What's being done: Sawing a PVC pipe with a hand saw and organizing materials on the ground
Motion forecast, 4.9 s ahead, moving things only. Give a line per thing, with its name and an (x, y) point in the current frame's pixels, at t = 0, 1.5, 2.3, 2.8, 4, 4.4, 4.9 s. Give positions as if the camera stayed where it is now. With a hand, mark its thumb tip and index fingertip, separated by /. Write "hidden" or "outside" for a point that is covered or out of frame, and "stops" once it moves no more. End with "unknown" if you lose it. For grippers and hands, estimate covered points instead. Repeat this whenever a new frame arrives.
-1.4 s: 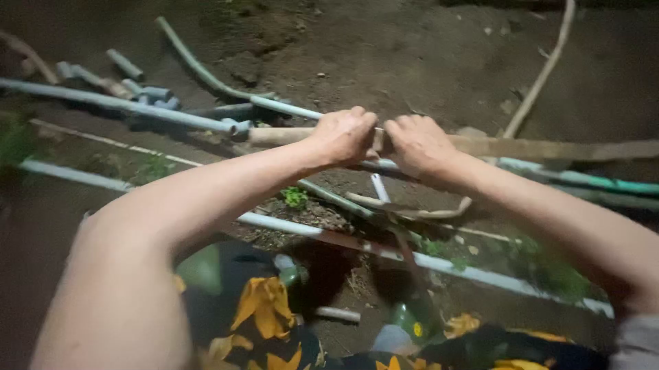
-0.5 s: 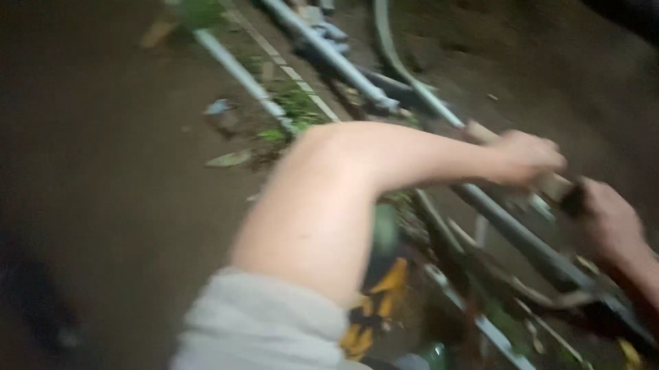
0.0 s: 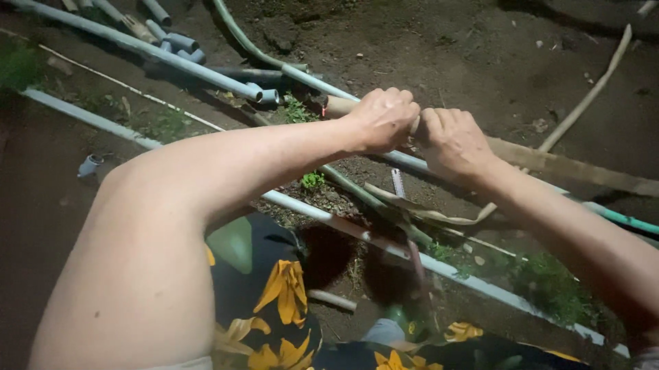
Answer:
flat brown hose: (525, 157) (537, 144) (549, 136) (549, 137) (452, 183) (446, 187) (424, 173)
left hand: (405, 137)/(404, 117) (415, 110)/(406, 104) (396, 100)/(383, 108) (419, 72)/(414, 63) (386, 49)/(411, 43) (403, 62)/(419, 58) (363, 35)/(392, 33)
right hand: (428, 147)/(428, 126) (429, 121)/(431, 114) (408, 76)/(420, 71) (417, 90)/(423, 85) (404, 93)/(413, 87) (416, 92)/(418, 102) (407, 79)/(400, 83)

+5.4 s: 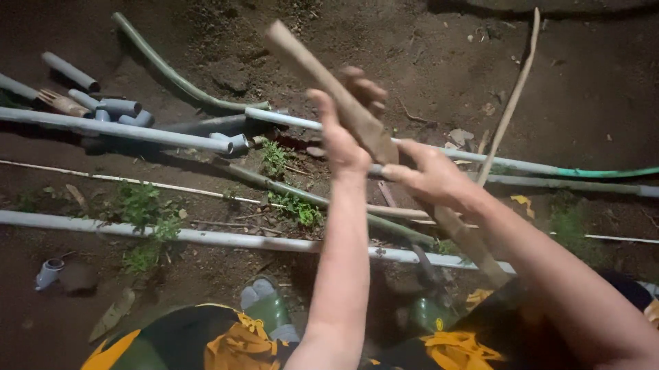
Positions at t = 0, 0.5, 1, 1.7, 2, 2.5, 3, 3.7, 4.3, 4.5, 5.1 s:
flat brown hose: (445, 219) (443, 230) (458, 212) (404, 160) (400, 160) (397, 164) (447, 198) (441, 199) (426, 201) (427, 202) (430, 210)
left hand: (310, 95)/(357, 72) (287, 97)/(327, 83) (379, 105)/(378, 94) (364, 121)/(395, 116) (344, 118)/(386, 120) (347, 125)/(382, 128) (393, 109)/(400, 100) (411, 112)/(423, 106) (407, 115)/(416, 116) (404, 121)/(414, 123) (410, 116)/(421, 119)
right hand: (386, 171)/(386, 143) (390, 192)/(399, 171) (410, 164)/(422, 128) (408, 181)/(415, 159) (398, 181)/(408, 159) (400, 178)/(411, 172) (413, 165)/(419, 132) (406, 148)/(425, 135) (402, 157)/(415, 152) (397, 168)/(406, 163) (403, 156)/(415, 145)

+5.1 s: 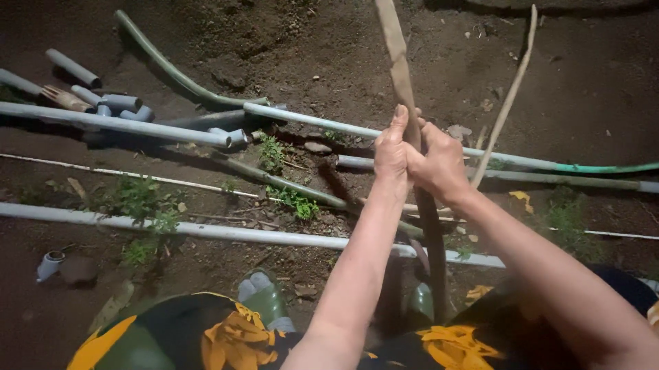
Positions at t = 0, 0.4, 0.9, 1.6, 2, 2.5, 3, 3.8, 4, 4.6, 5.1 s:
flat brown hose: (425, 200) (419, 190) (421, 190) (421, 197) (394, 163) (423, 163) (434, 153) (424, 156) (409, 173) (412, 151) (421, 150)
left hand: (405, 107)/(417, 111) (385, 99)/(406, 91) (400, 102)/(422, 101) (395, 102)/(416, 104) (334, 86)/(354, 80) (404, 130)/(419, 129) (449, 132)/(447, 150) (428, 127)/(421, 134) (376, 97)/(386, 98) (398, 128)/(397, 139) (414, 108)/(416, 130)
right hand: (398, 147)/(410, 136) (390, 161)/(408, 149) (397, 143)/(414, 131) (402, 146)/(419, 147) (405, 198)/(409, 177) (413, 185)/(413, 158) (425, 175)/(426, 162) (413, 171)/(414, 155) (414, 193)/(415, 178) (424, 168)/(429, 150) (425, 165)/(436, 155)

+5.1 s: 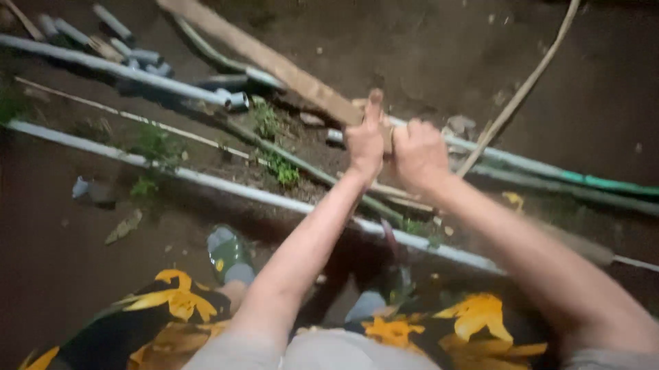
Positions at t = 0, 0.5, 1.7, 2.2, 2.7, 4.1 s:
flat brown hose: (387, 139) (413, 142) (390, 123) stops
hacksaw blade: (388, 231) (388, 231) hidden (352, 241) hidden hidden
left hand: (376, 95)/(381, 118) (392, 148)/(378, 147) (136, 298)/(139, 278) (123, 331)/(130, 324) outside unknown
right hand: (395, 154)/(404, 145) (407, 146)/(423, 137) unknown

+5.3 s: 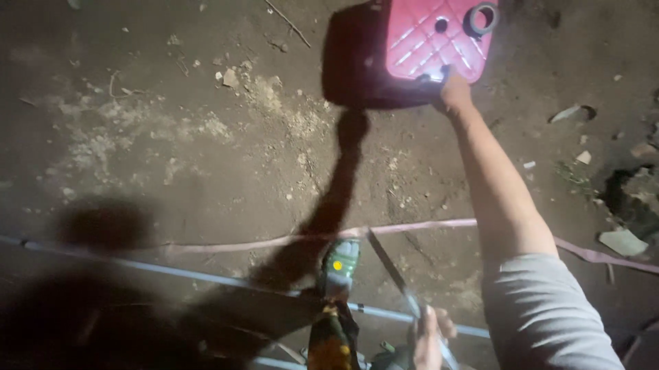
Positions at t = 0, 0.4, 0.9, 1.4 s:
hacksaw blade: (407, 293) (392, 275) (389, 287) (384, 316)
red plastic stool: (438, 43) (438, 47) (452, 92) (650, 291)
black tape roll: (481, 20) (481, 20) (500, 77) (586, 324)
left hand: (426, 309)/(445, 314) (417, 301)/(435, 305) (416, 305)/(420, 305) (395, 318)/(403, 332)
right hand: (433, 78)/(442, 71) (437, 41)/(440, 32) (453, 89)/(451, 91) (486, 300)/(517, 291)

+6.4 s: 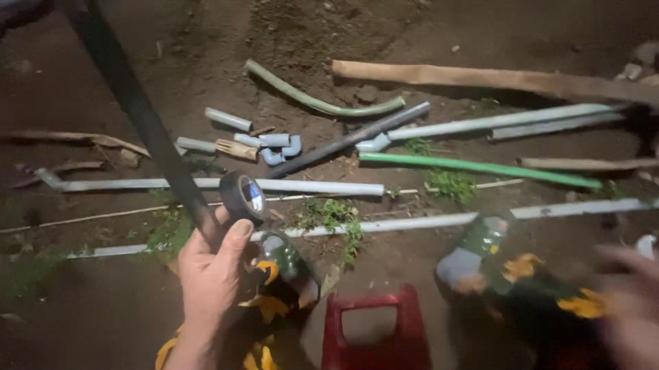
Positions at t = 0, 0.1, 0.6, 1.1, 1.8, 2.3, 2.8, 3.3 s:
hacksaw blade: (154, 139) (99, 146) (205, 246) outside (108, 222) (64, 227) (5, 234) outside
red plastic stool: (375, 334) (375, 334) (375, 334) (375, 334) (372, 337) (365, 312) (359, 304) (362, 295)
black tape roll: (244, 198) (211, 204) (232, 247) outside (142, 235) (95, 230) (28, 223) outside
left hand: (245, 223)/(242, 205) (222, 232)/(219, 211) (243, 268)/(241, 248) outside (137, 266)/(154, 240) unknown
right hand: (585, 301)/(596, 254) (523, 285)/(527, 263) (530, 262)/(541, 235) (366, 350)/(373, 332) (341, 347)/(369, 367) (330, 317)/(355, 319) (325, 310)/(353, 324) (326, 296)/(358, 294)

